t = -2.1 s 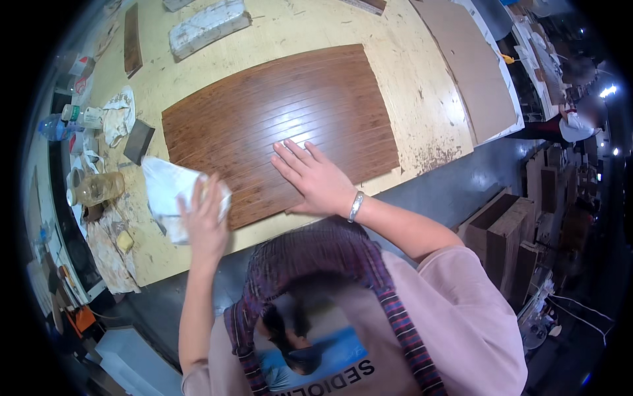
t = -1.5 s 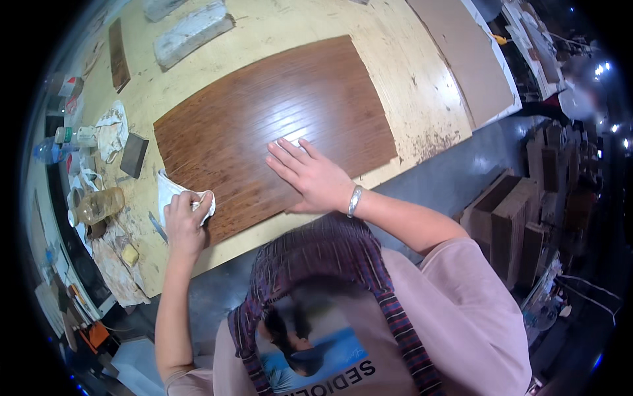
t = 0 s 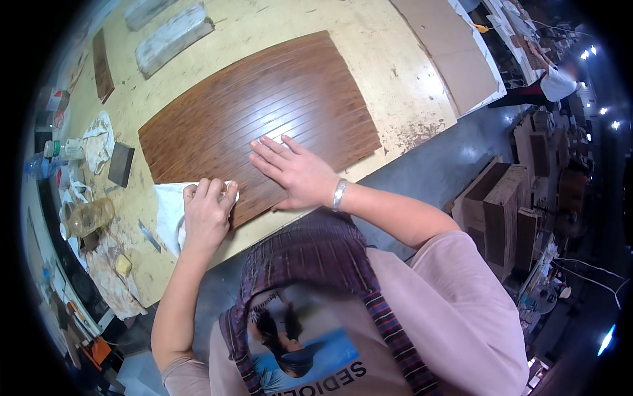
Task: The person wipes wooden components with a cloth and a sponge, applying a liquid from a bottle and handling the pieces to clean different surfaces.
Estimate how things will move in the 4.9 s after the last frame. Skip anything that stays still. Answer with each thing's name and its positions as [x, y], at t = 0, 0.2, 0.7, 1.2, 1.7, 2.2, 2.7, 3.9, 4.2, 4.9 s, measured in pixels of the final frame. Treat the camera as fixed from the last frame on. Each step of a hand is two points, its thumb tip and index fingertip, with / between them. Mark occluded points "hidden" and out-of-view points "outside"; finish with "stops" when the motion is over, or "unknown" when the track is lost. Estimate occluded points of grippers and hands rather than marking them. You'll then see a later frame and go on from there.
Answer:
stained white wiping cloth: [178, 208] [173, 206] [176, 208] [151, 220] [160, 245] [162, 256] [144, 236] [150, 242] [148, 245] [153, 245]
white-capped bottle of amber liquid: [89, 218] [89, 218] [89, 218] [89, 218] [89, 218] [89, 218] [89, 218] [109, 196] [108, 197] [92, 214]
left hand: [218, 209]/[229, 189] [209, 216]/[217, 197] [211, 213]/[217, 192] [165, 234]/[164, 220] [141, 263]/[142, 244] [142, 273]/[141, 253] [143, 259]/[136, 245] [138, 255]/[131, 243] [138, 259]/[131, 247] [150, 265]/[142, 250]

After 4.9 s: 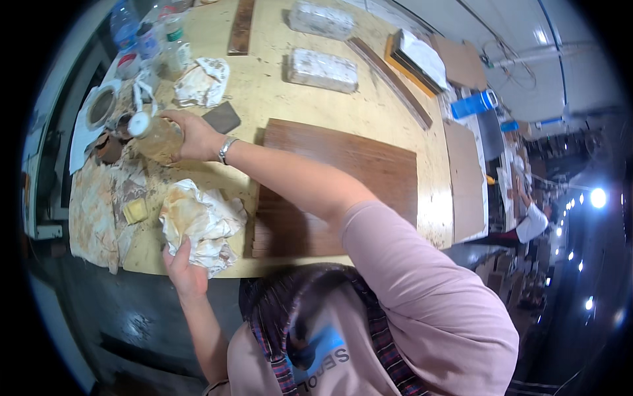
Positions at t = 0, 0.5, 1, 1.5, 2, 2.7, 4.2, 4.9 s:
stained white wiping cloth: [201, 223] [252, 216] [255, 169] [256, 174] [236, 134] [343, 147] [373, 140] [360, 179]
left hand: [186, 239]/[181, 218] [254, 239]/[272, 210] [248, 194]/[268, 167] [263, 193]/[272, 164] [248, 135]/[246, 127] [364, 175]/[380, 163] [381, 150]/[391, 150] [344, 223]/[366, 214]
right hand: [173, 161]/[168, 116] [314, 151]/[332, 129] [311, 149]/[331, 128] [313, 150]/[333, 129] [314, 149]/[331, 127] [398, 152]/[393, 145] [401, 151]/[393, 145] [405, 227]/[417, 194]

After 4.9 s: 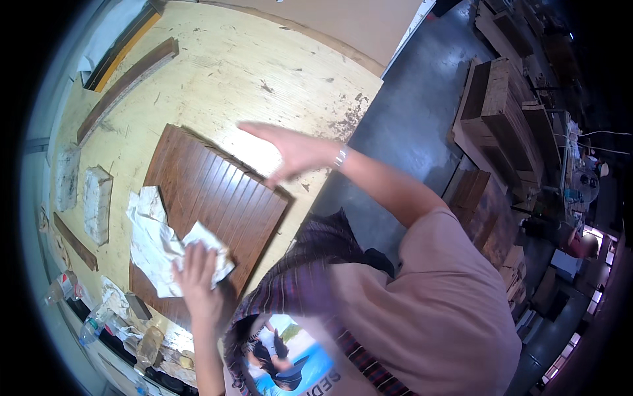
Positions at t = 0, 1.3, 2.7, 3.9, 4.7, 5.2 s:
stained white wiping cloth: [170, 246] [206, 211] [187, 221] [185, 271] [154, 254] [150, 235]
left hand: [211, 276]/[213, 244] [256, 233]/[264, 198] [233, 235]/[230, 202] [222, 275]/[204, 254] [182, 215]/[163, 195] [179, 217]/[170, 195]
right hand: [262, 190]/[237, 127] [279, 213]/[251, 167] [279, 218]/[253, 165] [250, 195]/[247, 150] [182, 144]/[171, 121] [184, 154]/[152, 158]

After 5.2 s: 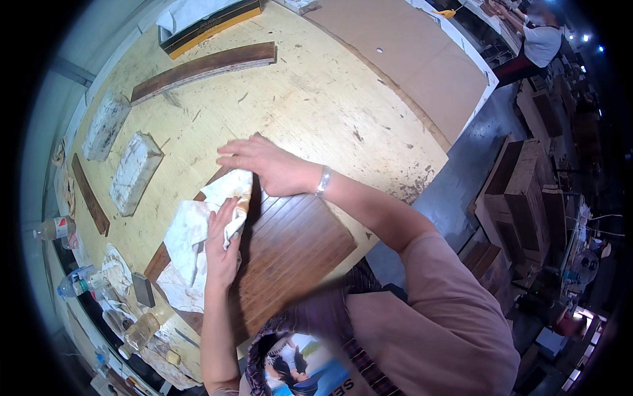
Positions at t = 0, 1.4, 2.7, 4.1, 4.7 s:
stained white wiping cloth: [200, 238] [175, 261] [229, 168] [129, 280] [190, 246]
left hand: [239, 230]/[232, 205] [146, 293]/[152, 264] [247, 201]/[227, 168] [142, 278]/[149, 271] [224, 239]/[216, 214]
right hand: [261, 170]/[227, 161] [422, 182]/[422, 185] [242, 142]/[239, 141] [259, 152]/[255, 127] [265, 146]/[259, 127]

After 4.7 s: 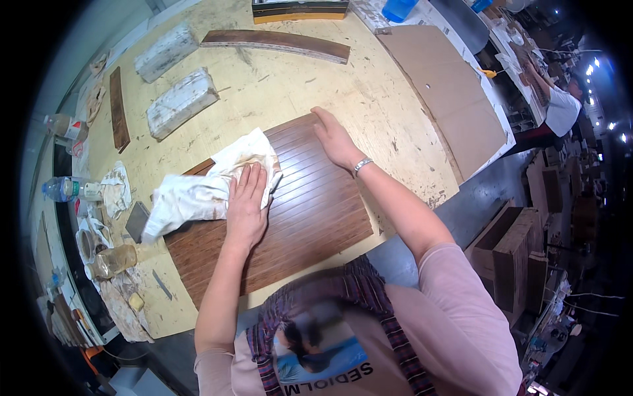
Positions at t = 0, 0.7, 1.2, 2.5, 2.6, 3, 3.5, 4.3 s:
stained white wiping cloth: [213, 188] [198, 174] hidden [191, 244] [233, 247] [181, 259] [153, 275] [153, 325]
left hand: [248, 193]/[251, 167] [227, 173]/[229, 150] [267, 148]/[257, 122] [229, 258]/[221, 234] [270, 261]/[270, 235] [202, 280]/[194, 254] [135, 295]/[138, 278] [130, 334]/[131, 315]
right hand: [317, 127]/[316, 110] [298, 126]/[296, 116] [291, 115]/[290, 109] [305, 266]/[292, 218] [308, 265]/[296, 220] [312, 264]/[298, 217] [298, 263]/[283, 218] [154, 233]/[145, 221]

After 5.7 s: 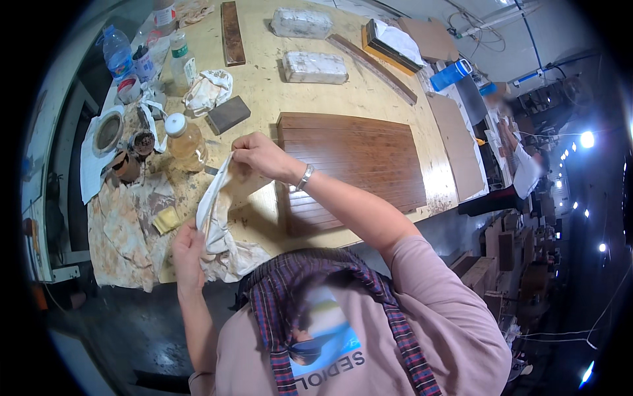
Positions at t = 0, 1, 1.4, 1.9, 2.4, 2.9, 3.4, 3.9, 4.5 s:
stained white wiping cloth: [222, 228] [235, 238] [234, 256] [241, 264] [264, 249] [259, 234] [253, 246] [252, 247] [217, 242]
left hand: [205, 231]/[210, 220] [213, 239]/[199, 214] [213, 261]/[198, 236] [201, 276]/[188, 263] [218, 297]/[202, 288] [230, 247]/[225, 233] [212, 249]/[216, 239] [229, 248]/[230, 234] [195, 250]/[184, 231]
right hand: [234, 157]/[237, 166] [255, 225]/[246, 217] [250, 244]/[248, 242] [270, 237]/[275, 229] [266, 219]/[263, 224] [253, 202]/[260, 205] [243, 215]/[250, 218] [249, 225]/[249, 229] [211, 167]/[209, 144]

